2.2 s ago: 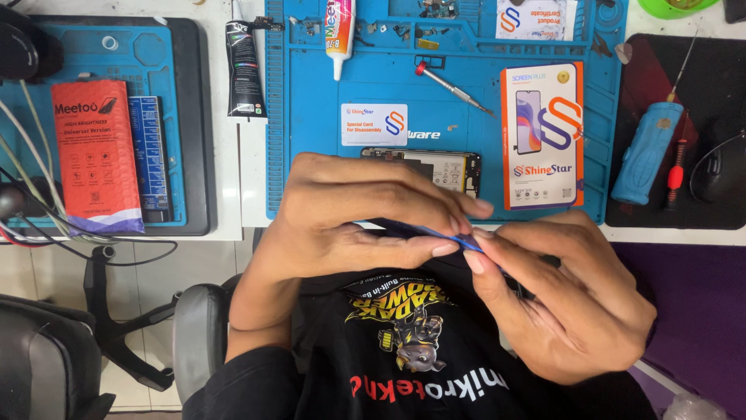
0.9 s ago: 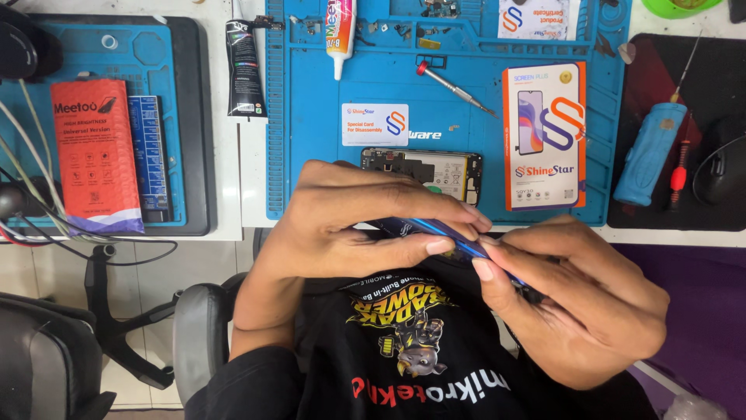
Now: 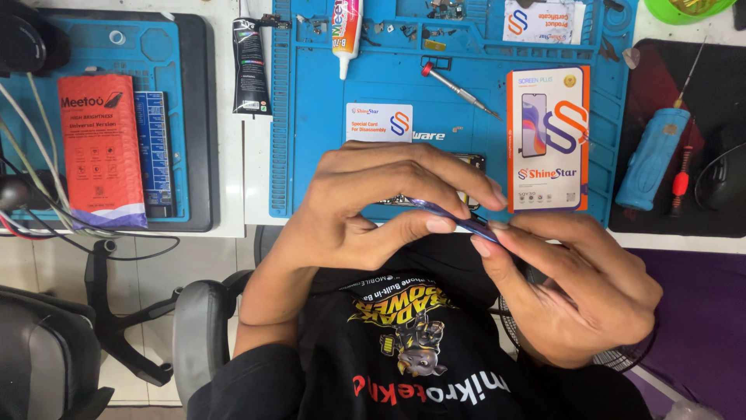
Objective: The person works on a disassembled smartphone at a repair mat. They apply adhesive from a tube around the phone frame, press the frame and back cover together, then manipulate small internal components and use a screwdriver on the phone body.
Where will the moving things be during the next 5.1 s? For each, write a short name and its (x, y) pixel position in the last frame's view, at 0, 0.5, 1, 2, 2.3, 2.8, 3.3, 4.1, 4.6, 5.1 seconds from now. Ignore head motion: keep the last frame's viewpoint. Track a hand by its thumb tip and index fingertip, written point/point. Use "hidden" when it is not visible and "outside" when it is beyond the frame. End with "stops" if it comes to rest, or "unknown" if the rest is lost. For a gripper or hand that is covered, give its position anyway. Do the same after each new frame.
blue phone back cover with black inner side: (466, 224) (480, 229) (484, 234) (472, 249) (481, 238) (489, 244) (503, 230) (508, 223) (478, 223) (514, 132)
left hand: (453, 236)/(456, 215) (462, 213)/(471, 212) (461, 225)/(500, 206) (434, 220)/(458, 201) (440, 225)/(459, 204) (438, 243)/(470, 199) (478, 225)/(493, 194) (492, 237)/(491, 203) (443, 231)/(473, 189) (369, 116)/(375, 77)
right hand: (478, 239)/(509, 223) (484, 231)/(518, 227) (513, 240)/(531, 230) (506, 241)/(502, 215) (500, 238)/(508, 213) (500, 230)/(533, 216) (495, 214)/(530, 206) (522, 222)/(535, 197) (495, 213)/(510, 205) (501, 20)/(510, 23)

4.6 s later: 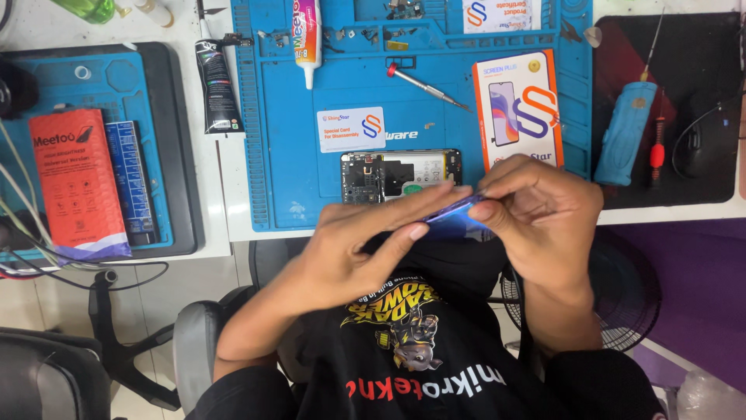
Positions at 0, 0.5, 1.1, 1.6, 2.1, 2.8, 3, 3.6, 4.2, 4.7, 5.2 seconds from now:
blue phone back cover with black inner side: (455, 217) (480, 123) (511, 11) (486, 34) stops
silver screwdriver with red cap: (427, 87) (427, 87) (427, 87) (425, 85) (426, 85) (464, 69) (498, 85) (489, 105) (493, 107) (521, 114) (493, 73)
white and orange adhesive tube: (307, 34) (307, 34) (307, 34) (296, 47) (271, 46) (293, 36) (285, 37) (266, 41) stops
left hand: (419, 228)/(442, 184) (337, 123)/(337, 84) (319, 115)/(311, 81) (300, 71)/(280, 47) (260, 67)/(249, 54) (300, 69)/(300, 63) (301, 65)/(297, 58) (362, 79)/(356, 70) (342, 80)/(353, 74) (348, 84)/(343, 74) (343, 68)/(354, 64)
right hand: (472, 205)/(486, 196) (456, 15)/(465, 16) (445, 34)/(431, 26) (445, 75)/(446, 66) (440, 102)/(450, 88) (479, 90)/(475, 65) (508, 103)/(507, 77) (494, 130)/(505, 75) (495, 127)/(498, 93) (520, 129)/(517, 125) (483, 90)/(492, 68)

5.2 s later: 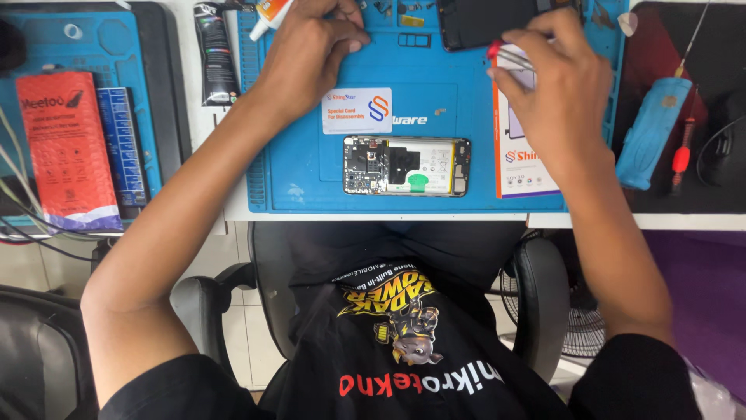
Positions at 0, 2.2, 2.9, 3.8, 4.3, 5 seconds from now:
blue phone back cover with black inner side: (507, 19) (560, 174) (622, 139) (645, 123) stops
silver screwdriver with red cap: (513, 58) (558, 284) (578, 225) (615, 260) (511, 145) (401, 156)
white ShineStar disassembly card: (357, 111) outside outside stops
left hand: (352, 43)/(364, 39) outside (658, 116)/(690, 111) (373, 130)/(379, 101) (358, 201)/(357, 117) (361, 203)/(377, 164)
right hand: (500, 76)/(513, 53) (558, 242)/(566, 239) (598, 202)/(602, 193) (574, 210)/(594, 219) (499, 158)/(499, 137) (396, 158)/(412, 135)

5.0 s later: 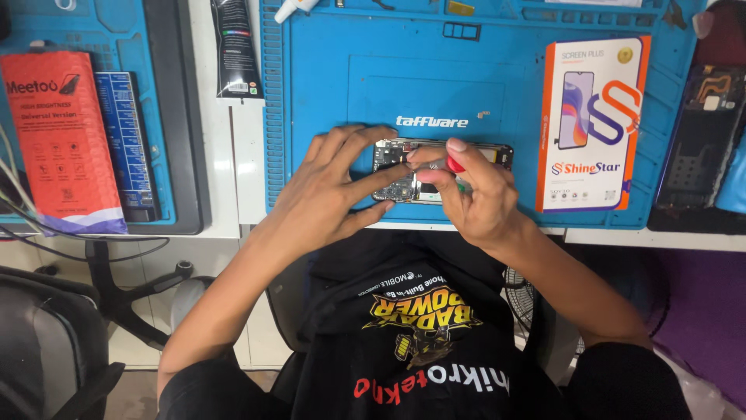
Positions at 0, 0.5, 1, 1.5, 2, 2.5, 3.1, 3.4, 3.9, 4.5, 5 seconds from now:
blue phone back cover with black inner side: (703, 138) (703, 138) (703, 138) (703, 138) (669, 144) (636, 117) (424, 98) stops
silver screwdriver with red cap: (438, 163) (419, 183) (427, 171) (406, 177) (404, 188) (402, 199) (394, 224) (395, 228) (385, 229) stops
left hand: (386, 208)/(408, 168) (386, 207)/(406, 168) (379, 208)/(399, 165) (604, 54)/(665, 24) (619, 106)/outside (553, 87)/(644, 23) (369, 118)/(354, 40) (394, 36)/(388, 22) (395, 31)/(389, 20) (391, 34)/(392, 26) (417, 97)/(420, 89)
right hand: (429, 163)/(456, 143) (406, 188)/(422, 166) (415, 192)/(398, 174) (399, 190)/(378, 169) (394, 212)/(384, 197) (403, 211)/(369, 193) (389, 238)/(357, 219) (392, 241)/(358, 223) (388, 242)/(351, 227) (390, 244)/(348, 226) (383, 244)/(348, 229)

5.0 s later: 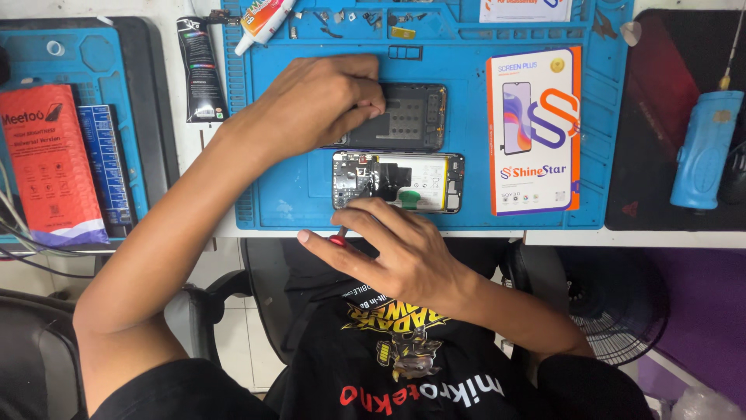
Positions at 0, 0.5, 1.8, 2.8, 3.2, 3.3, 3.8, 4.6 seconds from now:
blue phone back cover with black inner side: (385, 117) (385, 117) (334, 99) (333, 77) (332, 74) (343, 81) (374, 96) (364, 98)
silver screwdriver with red cap: (339, 237) (338, 238) (345, 230) (360, 213) (360, 207) (363, 188) hidden hidden
left hand: (373, 114)/(375, 106) (383, 121)/(382, 96) (423, 129)/(425, 118) (311, 75)/(311, 72) (316, 126)/(303, 23) (325, 129)/(318, 26) (348, 132)/(345, 50) (322, 143)/(307, 43)
right hand: (342, 250)/(302, 236) (341, 250)/(302, 236) (350, 230)/(309, 224) (360, 220)/(326, 207) (350, 218)/(324, 199) (360, 201)/(333, 184) (376, 187)/(359, 170) (382, 183)/(378, 165)

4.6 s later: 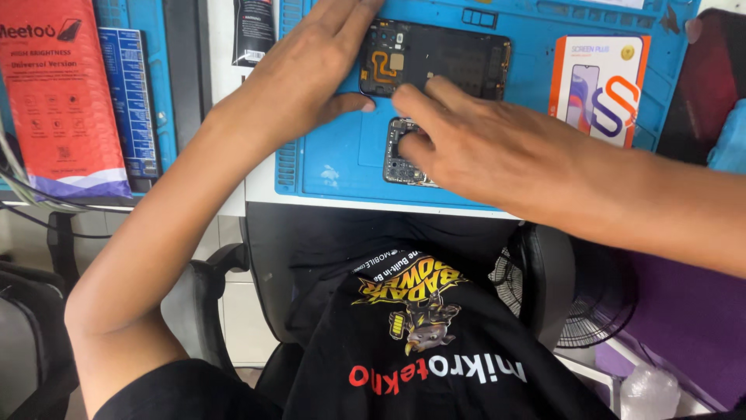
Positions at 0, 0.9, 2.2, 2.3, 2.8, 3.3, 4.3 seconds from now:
blue phone back cover with black inner side: (435, 62) (439, 65) (443, 74) stops
left hand: (369, 108)/outside (451, 118)/(502, 23) (480, 45)/(488, 33) (482, 41)/(489, 34) (481, 48)/(488, 39) unknown
right hand: (446, 156)/(445, 136) (437, 185)/(447, 149) (430, 192)/(439, 172) (429, 192)/(437, 169) (436, 191)/(443, 171) (464, 161)/(469, 136) (494, 162)/(468, 141)

